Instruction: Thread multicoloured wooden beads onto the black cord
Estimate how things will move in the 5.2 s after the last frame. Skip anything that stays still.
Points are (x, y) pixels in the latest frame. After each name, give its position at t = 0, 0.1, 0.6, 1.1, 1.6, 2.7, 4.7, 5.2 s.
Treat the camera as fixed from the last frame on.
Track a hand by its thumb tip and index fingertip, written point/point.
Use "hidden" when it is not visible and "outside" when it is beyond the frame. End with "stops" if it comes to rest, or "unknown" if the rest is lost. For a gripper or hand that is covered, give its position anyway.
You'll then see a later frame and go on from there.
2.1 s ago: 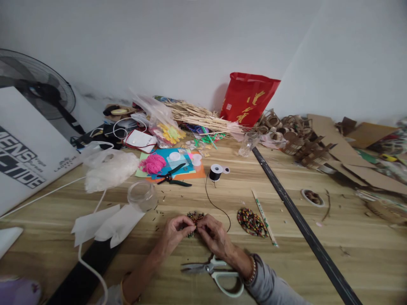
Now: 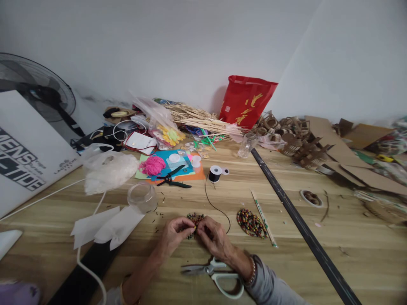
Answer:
left hand: (196, 229)/(194, 229) (196, 229)/(194, 229) (196, 230)/(194, 232) (195, 229)/(194, 232) (194, 227)/(193, 230) (191, 217)/(191, 219) unknown
right hand: (199, 230)/(198, 234) (198, 230)/(198, 234) (198, 230)/(198, 234) (197, 233)/(197, 235) (197, 238)/(199, 237) (200, 230)/(199, 235) stops

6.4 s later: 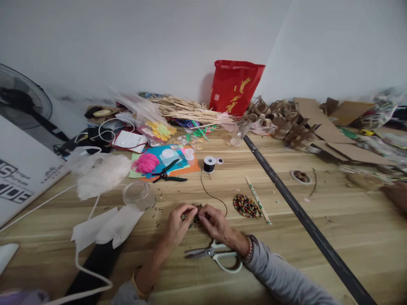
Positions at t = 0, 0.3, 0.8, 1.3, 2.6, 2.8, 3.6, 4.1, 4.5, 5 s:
left hand: (196, 210)/(198, 214) (195, 213)/(195, 219) (195, 216)/(193, 221) (185, 207)/(184, 215) (193, 216)/(191, 222) stops
right hand: (201, 216)/(200, 220) (199, 217)/(198, 219) (198, 217)/(196, 219) (197, 222)/(196, 222) (198, 220)/(197, 223) (198, 221)/(197, 223) (196, 223)/(195, 221) (197, 221)/(195, 222) (197, 222)/(196, 224) (207, 209)/(202, 213)

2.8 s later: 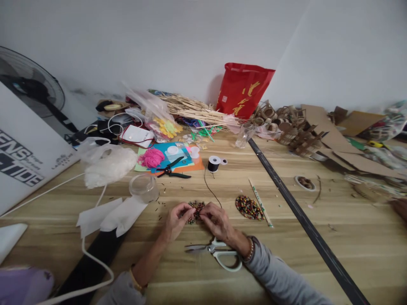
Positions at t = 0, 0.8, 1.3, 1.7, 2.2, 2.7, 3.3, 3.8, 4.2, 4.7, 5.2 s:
left hand: (195, 210)/(192, 215) (195, 210)/(193, 215) (195, 211)/(195, 215) (197, 213)/(196, 216) (196, 211)/(194, 215) (197, 213)/(197, 217) (198, 213)/(197, 217) (196, 212)/(196, 216) (195, 221)/(195, 222) (193, 218)/(196, 221) (196, 214)/(195, 213)
right hand: (201, 216)/(200, 218) (198, 219)/(198, 216) (200, 217)/(197, 218) (200, 217)/(199, 219) (210, 205)/(205, 210) (199, 220)/(198, 221) (199, 218)/(198, 217) (202, 212)/(203, 215) (204, 209)/(205, 213) (203, 210)/(204, 214) (201, 213)/(202, 218)

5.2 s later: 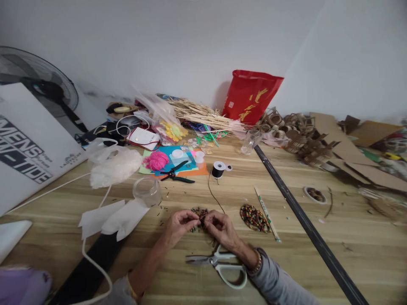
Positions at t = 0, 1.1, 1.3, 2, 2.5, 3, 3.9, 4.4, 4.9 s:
small wooden bead: (199, 220) (200, 222) (199, 221) (198, 221) (177, 204) (190, 211) (199, 220) (201, 222) (201, 223)
left hand: (199, 222)/(198, 220) (200, 225)/(198, 224) (200, 224)/(197, 223) (200, 224)/(197, 222) (176, 203)/(177, 204) (191, 212)/(189, 213) (199, 224)/(198, 221) (200, 226)/(200, 223) (201, 227)/(200, 224)

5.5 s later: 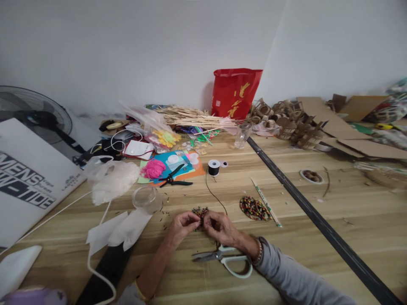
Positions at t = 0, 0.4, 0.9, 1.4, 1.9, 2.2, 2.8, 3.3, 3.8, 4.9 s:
white tissue sheet: (129, 229) (129, 229) (129, 229) (129, 229) (129, 229) (129, 229) (130, 227) (134, 226) (148, 234) (170, 257)
left hand: (202, 224)/(199, 223) (202, 224)/(199, 222) (202, 224)/(198, 222) (202, 224)/(198, 222) (193, 223)/(196, 223) (195, 224)/(198, 225) (160, 229)/(162, 226) (129, 244)/(134, 233) (140, 239)/(136, 242) (152, 290)/(167, 267)

